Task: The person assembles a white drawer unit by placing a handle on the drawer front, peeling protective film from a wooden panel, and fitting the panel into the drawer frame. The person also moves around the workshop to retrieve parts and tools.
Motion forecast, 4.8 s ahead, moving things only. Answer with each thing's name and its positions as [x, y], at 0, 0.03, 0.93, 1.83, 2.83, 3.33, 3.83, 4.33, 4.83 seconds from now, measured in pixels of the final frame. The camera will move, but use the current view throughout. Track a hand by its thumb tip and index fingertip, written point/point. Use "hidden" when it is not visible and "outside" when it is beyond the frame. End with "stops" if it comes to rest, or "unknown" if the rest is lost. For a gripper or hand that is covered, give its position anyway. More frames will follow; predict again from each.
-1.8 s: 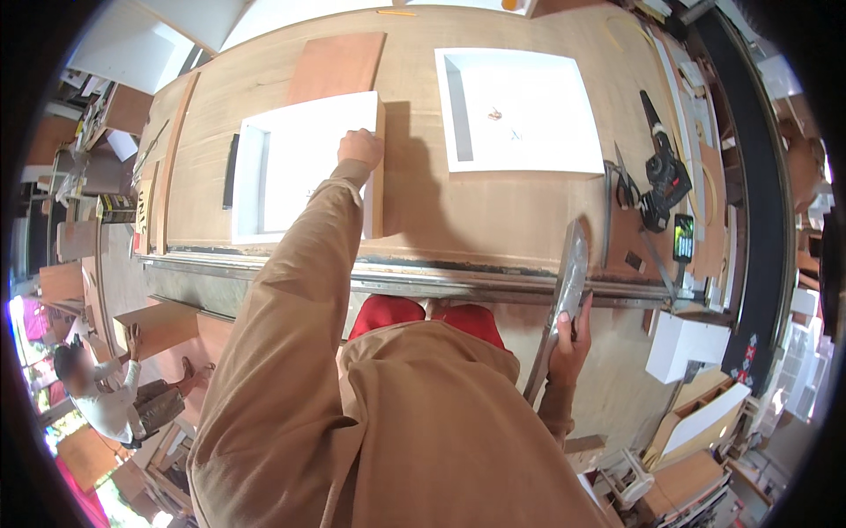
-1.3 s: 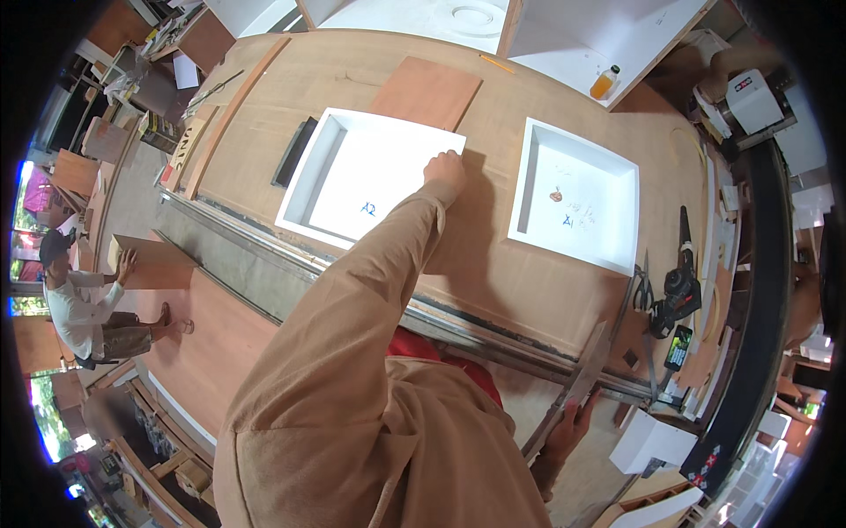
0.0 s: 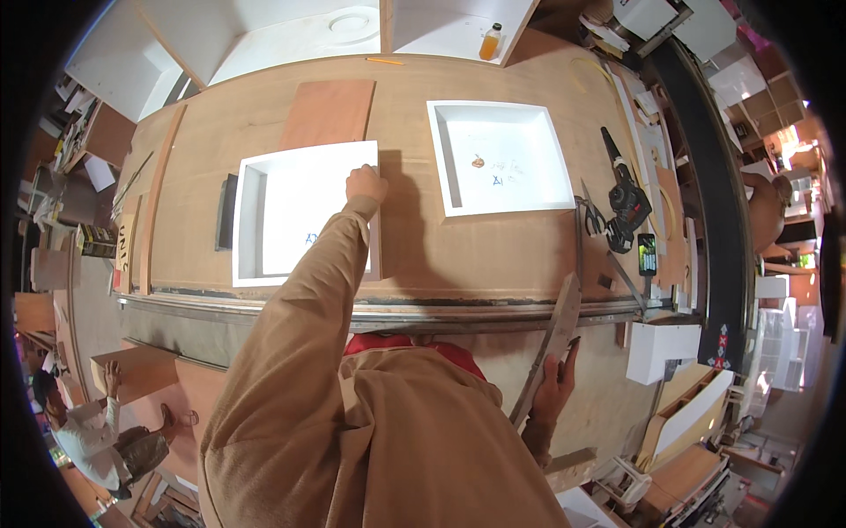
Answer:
long wooden hand plane: [555, 346] [555, 347] [528, 373] [517, 405] [529, 402] [533, 392] [538, 390] [541, 311] [510, 200]
left hand: [377, 179]/[370, 174] [378, 177]/[371, 173] [386, 168]/[369, 161] [401, 164]/[396, 161] [386, 146]/[375, 143] [376, 166]/[368, 163] [375, 163]/[368, 155] [462, 261]/[453, 244] [507, 221]/[521, 263]
right hand: [553, 357]/[575, 341] [551, 358]/[574, 342] [523, 383]/[552, 372] [511, 411]/[542, 406] [528, 406]/[555, 402] [531, 397]/[558, 392] [568, 400]/[555, 376] [583, 327]/[568, 298] [564, 223]/[572, 197]

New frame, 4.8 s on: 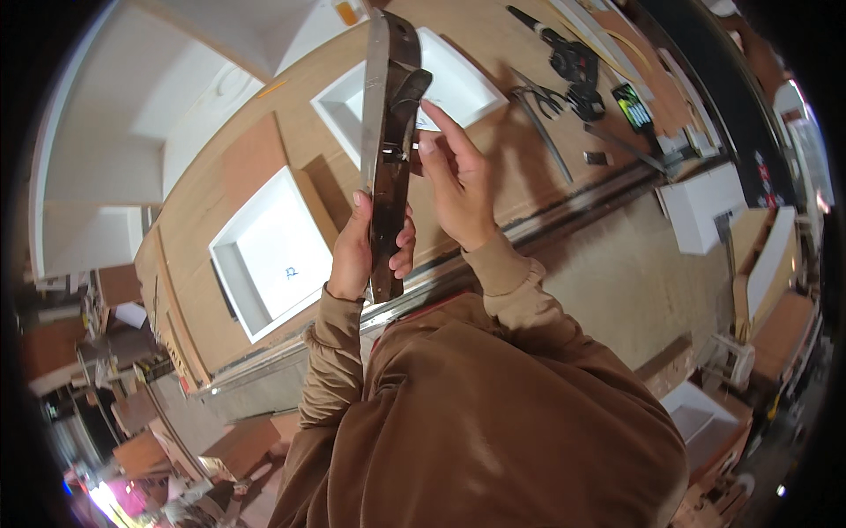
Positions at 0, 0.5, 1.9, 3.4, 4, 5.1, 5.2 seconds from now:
long wooden hand plane: [390, 152] [369, 133] [375, 167] [326, 156] stops
left hand: [354, 189]/[412, 214] [342, 146]/[390, 178] [385, 212]/[405, 220] [323, 309]/[315, 305] [318, 309]/[312, 304] stops
right hand: [426, 146]/[427, 110] [408, 131]/[382, 121] [403, 255]/[401, 211] [315, 186]/[319, 188] [319, 181]/[328, 188] [325, 213]/[332, 217] [324, 219]/[332, 223]

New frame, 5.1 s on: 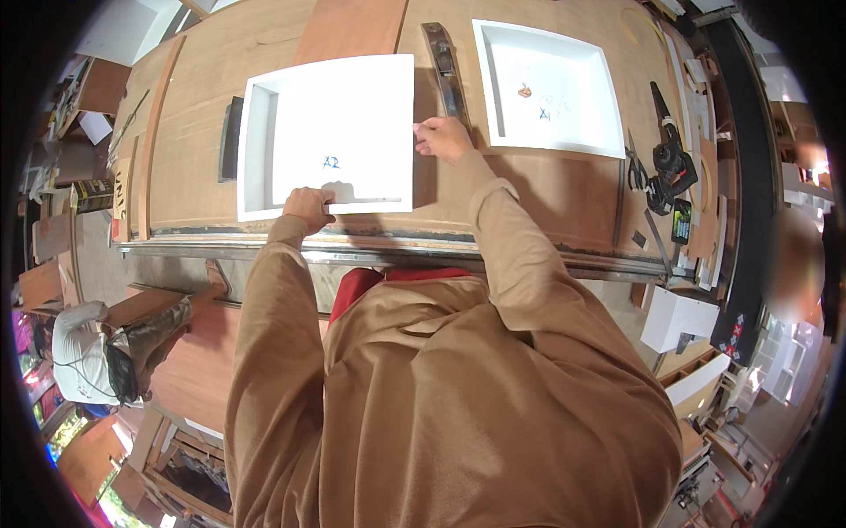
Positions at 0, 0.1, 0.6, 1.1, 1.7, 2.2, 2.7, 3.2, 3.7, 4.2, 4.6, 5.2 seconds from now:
white drawer box marked A2: [328, 136] [329, 136] [329, 136] [327, 143] [318, 145] [302, 153] [304, 147] [310, 143] [315, 139] [314, 140] [315, 141] [311, 146]
left hand: [332, 218]/[328, 208] [332, 217]/[328, 208] [333, 218]/[329, 206] [332, 214]/[329, 205] [332, 213]/[334, 201] [334, 203]/[340, 199] stops
right hand: [416, 127]/[417, 135] [412, 132]/[414, 140] [428, 124]/[427, 140] [415, 157]/[419, 162] [420, 150]/[419, 148] [420, 149]/[424, 143] [425, 140]/[430, 146] [422, 148]/[429, 157] [416, 153]/[418, 154] [420, 161]/[421, 156] [420, 155]/[420, 141] [422, 172]/[426, 171]

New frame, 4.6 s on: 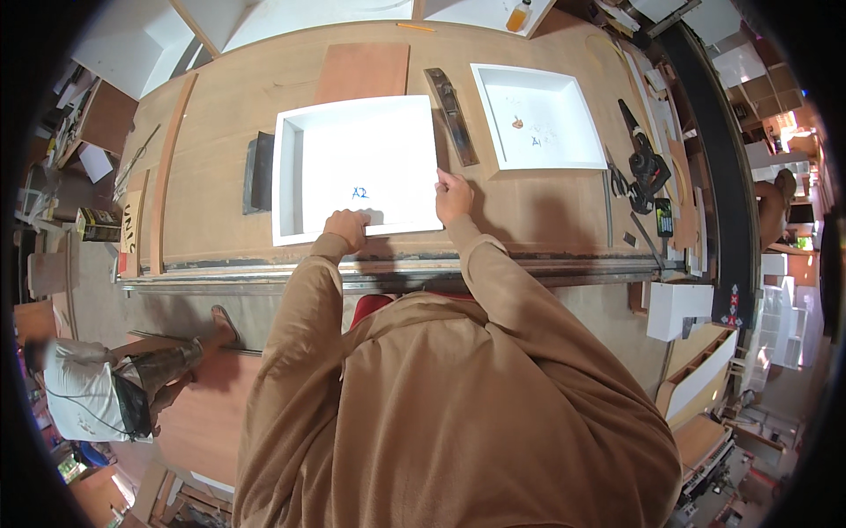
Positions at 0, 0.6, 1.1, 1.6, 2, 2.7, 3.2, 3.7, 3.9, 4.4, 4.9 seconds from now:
left hand: [359, 230]/[362, 229] [361, 232]/[363, 226] [374, 233]/[369, 224] [327, 234]/[298, 218] [287, 238]/[284, 238] [286, 241]/[279, 236] [285, 240]/[276, 231] [282, 244]/[275, 236] [282, 244]/[275, 237] [282, 243]/[278, 238] [284, 232]/[280, 239]
right hand: [438, 184]/[436, 171] [441, 198]/[444, 197] [449, 221]/[453, 220] [451, 222]/[456, 225] [445, 220]/[452, 223] [441, 222]/[450, 224] stops

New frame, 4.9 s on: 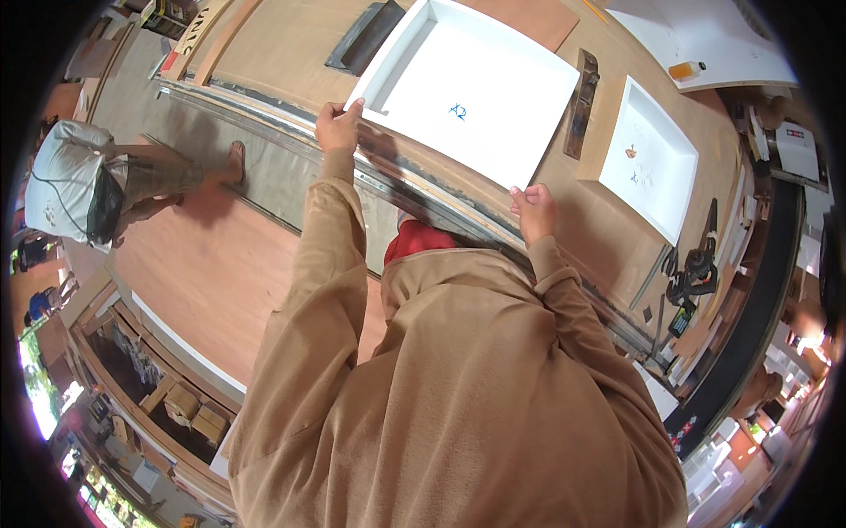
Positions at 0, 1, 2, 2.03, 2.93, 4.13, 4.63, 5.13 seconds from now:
white drawer box marked A2: [465, 90] [470, 88] [463, 93] [463, 93] [469, 93] [463, 69] stops
bunch of small nails and wood shavings: [634, 157] [634, 157] [634, 157] [634, 157] [634, 157] [634, 157] [634, 157] [641, 181]
left hand: [358, 103]/[348, 109] [353, 100]/[347, 107] [402, 28]/[388, 27] [405, 23]/[392, 21] [344, 113]/[338, 102] [601, 176]/[604, 163] [625, 169]/[644, 129] [638, 194]/[649, 182]
right hand: [513, 188]/[522, 195] [514, 188]/[521, 196] [508, 198]/[520, 197] [508, 198]/[520, 197] [516, 195]/[521, 199] [503, 385]/[504, 385] [629, 256]/[643, 261] [623, 254]/[639, 261]

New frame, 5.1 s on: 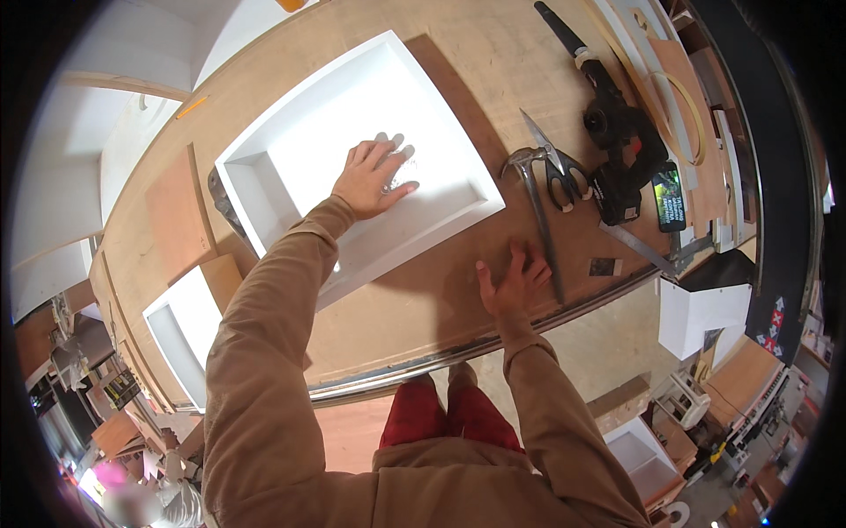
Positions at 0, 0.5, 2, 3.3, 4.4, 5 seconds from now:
bunch of small nails and wood shavings: [394, 174] [297, 155] hidden hidden hidden hidden
left hand: [409, 190]/[406, 154] [298, 135]/[309, 152] outside outside outside outside
right hand: [481, 265]/[516, 240] [481, 265]/[513, 241] outside outside outside outside

